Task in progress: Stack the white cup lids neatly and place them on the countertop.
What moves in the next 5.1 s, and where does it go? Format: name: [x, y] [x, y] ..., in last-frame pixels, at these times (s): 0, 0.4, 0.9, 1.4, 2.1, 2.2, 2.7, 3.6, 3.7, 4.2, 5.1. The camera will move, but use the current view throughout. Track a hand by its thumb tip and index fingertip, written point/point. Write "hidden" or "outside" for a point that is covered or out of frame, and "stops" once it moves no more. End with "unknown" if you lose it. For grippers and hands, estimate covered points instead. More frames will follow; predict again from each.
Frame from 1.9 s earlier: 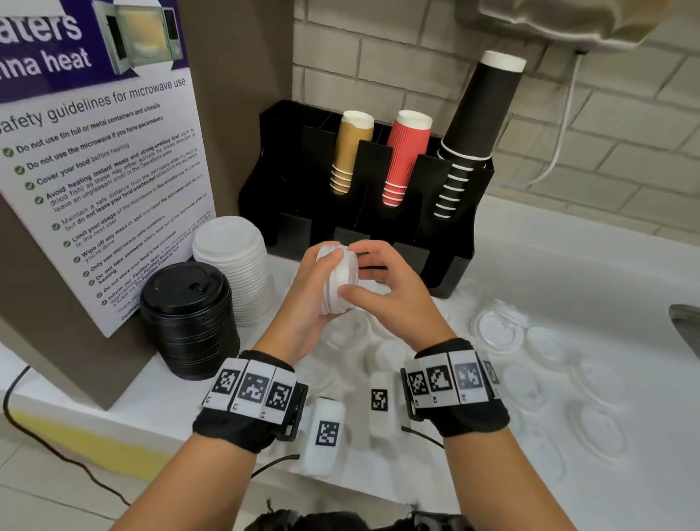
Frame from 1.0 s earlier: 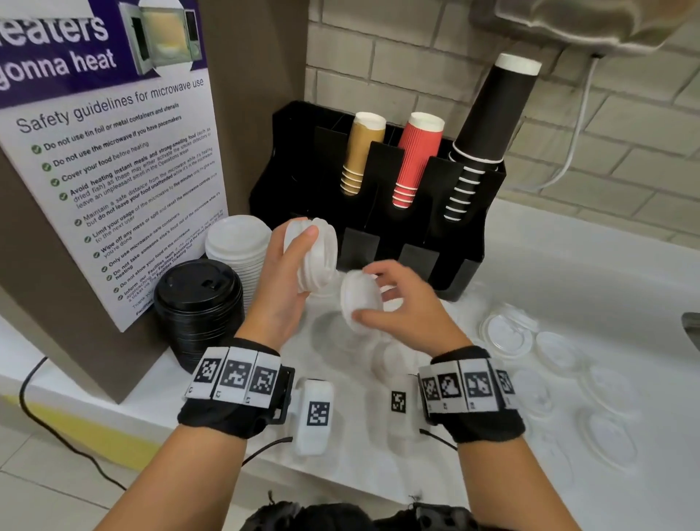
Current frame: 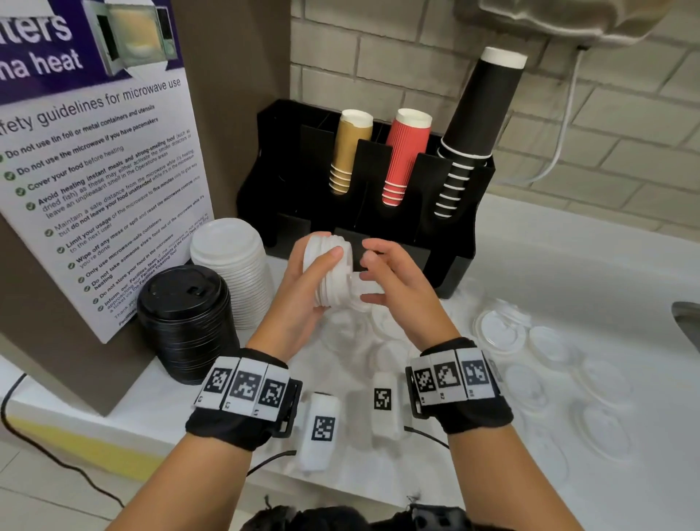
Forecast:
stack of white cup lids: [329, 270] [312, 265] [316, 281] [334, 282] [337, 274] [337, 273] [348, 280] [353, 284] [351, 284] [301, 216] [290, 219]
white cup lid: [342, 327] [333, 334] [358, 295] [368, 294] [384, 287] [393, 286] [404, 285] [393, 288] hidden hidden hidden
white cup lid: hidden hidden hidden hidden hidden hidden hidden hidden hidden [316, 281] [321, 261]
left hand: [344, 249]/[334, 232] [316, 246]/[310, 227] [330, 260]/[319, 242] [349, 272]/[334, 240] [354, 261]/[329, 232] [350, 262]/[332, 233] [347, 258]/[351, 238] [359, 268]/[359, 238] [363, 265]/[358, 239] [308, 197]/[294, 178] [297, 197]/[284, 178]
right hand: [361, 260]/[358, 245] [339, 356]/[323, 311] [357, 300]/[359, 265] [352, 315]/[360, 253] [354, 311]/[372, 250] [346, 305]/[367, 250] [357, 303]/[371, 255] [351, 309]/[365, 247] [348, 310]/[363, 246] [313, 293]/[311, 267] [305, 282]/[309, 245]

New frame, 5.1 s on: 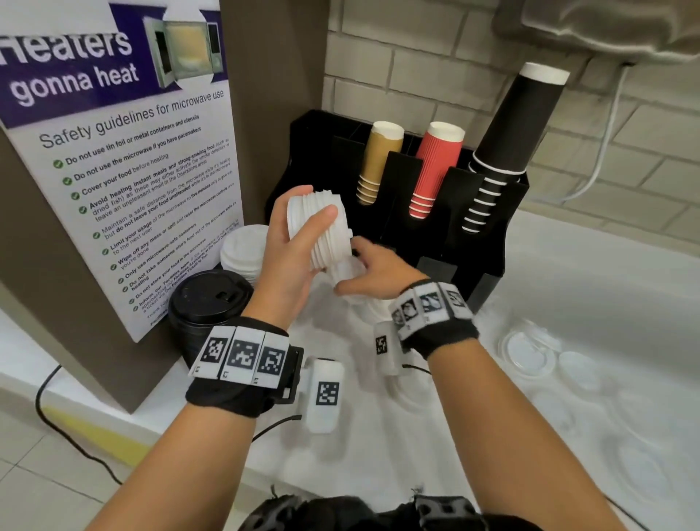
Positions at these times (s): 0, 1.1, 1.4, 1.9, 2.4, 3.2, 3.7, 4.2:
stack of white cup lids: [320, 229] [344, 262] [342, 261] [336, 264] [342, 270] [361, 275] [343, 270] [343, 283]
white cup lid: [370, 305] [370, 305] [368, 301] [384, 276] [403, 275] [390, 275] hidden hidden
white cup lid: hidden hidden hidden hidden [377, 343] [377, 343] [369, 343] [386, 296]
left hand: [328, 208]/[316, 188] [355, 243]/[342, 222] [349, 244]/[339, 221] [346, 245]/[331, 225] [351, 250]/[337, 230] [376, 269]/[360, 237] [357, 263]/[336, 233] [356, 273]/[334, 247]
right hand: [330, 291]/[334, 254] [382, 263]/[392, 253] [357, 326]/[371, 284] [365, 302]/[375, 257] [375, 301]/[394, 250] [360, 301]/[376, 236] [386, 334]/[377, 308] [399, 277]/[402, 277]

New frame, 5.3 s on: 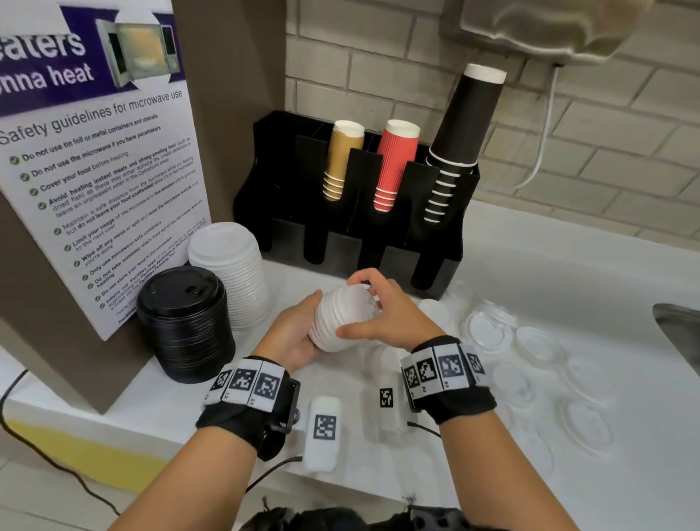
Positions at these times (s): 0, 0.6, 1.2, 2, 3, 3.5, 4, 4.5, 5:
stack of white cup lids: [340, 319] [333, 332] [346, 331] stops
white cup lid: [354, 308] [336, 320] hidden hidden hidden hidden hidden hidden hidden
white cup lid: hidden hidden [355, 296] [349, 318] [347, 320] hidden hidden hidden hidden
white cup lid: hidden hidden hidden hidden [393, 361] [402, 330] [354, 315] [349, 316] [359, 321]
left hand: [320, 290]/[340, 300] [308, 297]/[316, 292] [348, 360]/[350, 303] [341, 360]/[333, 310] [347, 355]/[346, 293] [348, 359]/[337, 290] [349, 357]/[337, 300] [346, 358]/[336, 295] [354, 352]/[347, 305]
right hand: [337, 330]/[346, 283] [327, 352]/[322, 296] [348, 320]/[343, 293] [340, 335]/[342, 299] [391, 387]/[382, 339] [394, 349]/[395, 310] [345, 331]/[347, 298] [346, 323]/[350, 295] [370, 348]/[374, 310]

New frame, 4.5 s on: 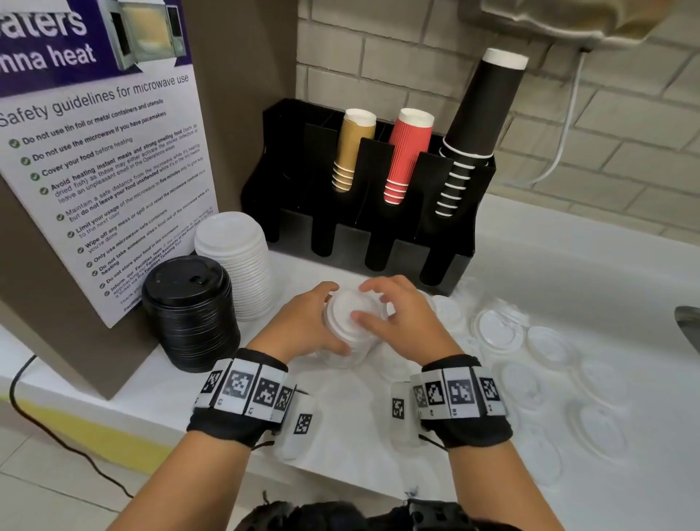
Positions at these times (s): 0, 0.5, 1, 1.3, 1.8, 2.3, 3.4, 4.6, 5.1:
white cup lid: [399, 365] [399, 365] [399, 365] [399, 365] [399, 365] [396, 353] [349, 311] hidden hidden
white cup lid: [415, 304] [415, 304] [415, 304] [415, 304] [415, 304] [415, 304] hidden [369, 293] [349, 311]
left hand: [351, 353]/[342, 288] [358, 347]/[353, 299] [343, 302]/[343, 285] [348, 290]/[345, 288] [354, 348]/[355, 281] [353, 354]/[347, 277] [351, 351]/[336, 273] [350, 349]/[344, 282] [353, 346]/[332, 255]
right hand: [351, 317]/[356, 289] [375, 344]/[380, 305] [368, 319]/[368, 288] [366, 320]/[368, 290] [363, 336]/[371, 293] [379, 363]/[381, 314] [342, 327]/[338, 292] [364, 312]/[397, 286] [345, 336]/[357, 288]

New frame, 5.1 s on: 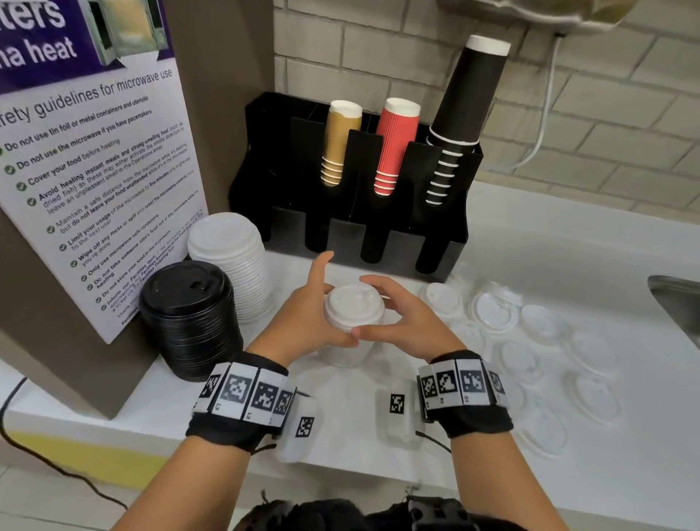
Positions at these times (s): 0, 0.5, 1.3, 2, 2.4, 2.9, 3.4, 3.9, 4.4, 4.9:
stack of white cup lids: [351, 322] [350, 322] [355, 321] [367, 314] stops
white cup lid: [442, 300] [434, 295] [421, 288] [379, 290] [375, 290] [375, 293] hidden hidden hidden hidden
white cup lid: [468, 335] hidden hidden hidden hidden [459, 335] [421, 273] [379, 286] [371, 283] [374, 289]
left hand: [361, 340]/[331, 250] [356, 342]/[351, 287] [364, 333]/[353, 287] [380, 328]/[354, 259] [386, 326]/[366, 265] [387, 323]/[371, 272] [386, 321]/[366, 267] [387, 323]/[338, 245] [382, 320]/[330, 245] [390, 322]/[377, 275]
right hand: [353, 330]/[360, 281] [371, 298]/[382, 272] [413, 289]/[426, 274] [368, 295]/[372, 270] [361, 306]/[364, 275] [452, 353]/[454, 316] [415, 282]/[424, 254] [368, 292]/[367, 266] [361, 293]/[356, 262] [370, 300]/[365, 269]

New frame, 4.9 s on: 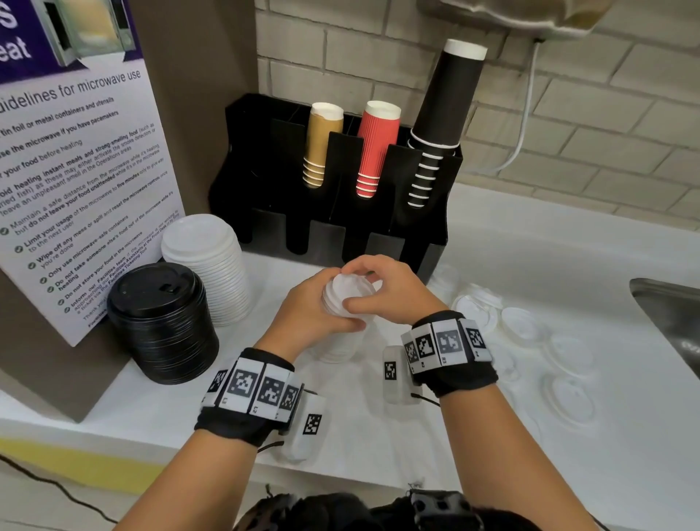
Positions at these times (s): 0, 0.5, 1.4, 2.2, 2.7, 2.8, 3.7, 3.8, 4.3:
stack of white cup lids: [345, 314] [355, 312] [373, 308] [371, 312] [375, 308] stops
white cup lid: hidden hidden [468, 391] [376, 283] [378, 287] [381, 287] hidden hidden hidden
white cup lid: [518, 428] [518, 428] [518, 428] [518, 428] [518, 428] [518, 428] [489, 384] [459, 337] [384, 284]
left hand: [365, 325]/[353, 277] [368, 325]/[355, 276] [388, 317]/[370, 272] [390, 321]/[348, 248] [389, 320]/[374, 273] [389, 321]/[374, 272] [393, 313]/[368, 265] [394, 314]/[361, 259] [394, 313]/[337, 242]
right hand: [344, 303]/[341, 272] [396, 285]/[392, 279] [475, 423]/[461, 374] [364, 289]/[363, 265] [388, 289]/[388, 268] [418, 314]/[414, 292] [490, 415]/[469, 366] [459, 363]/[448, 319] [376, 291]/[369, 259]

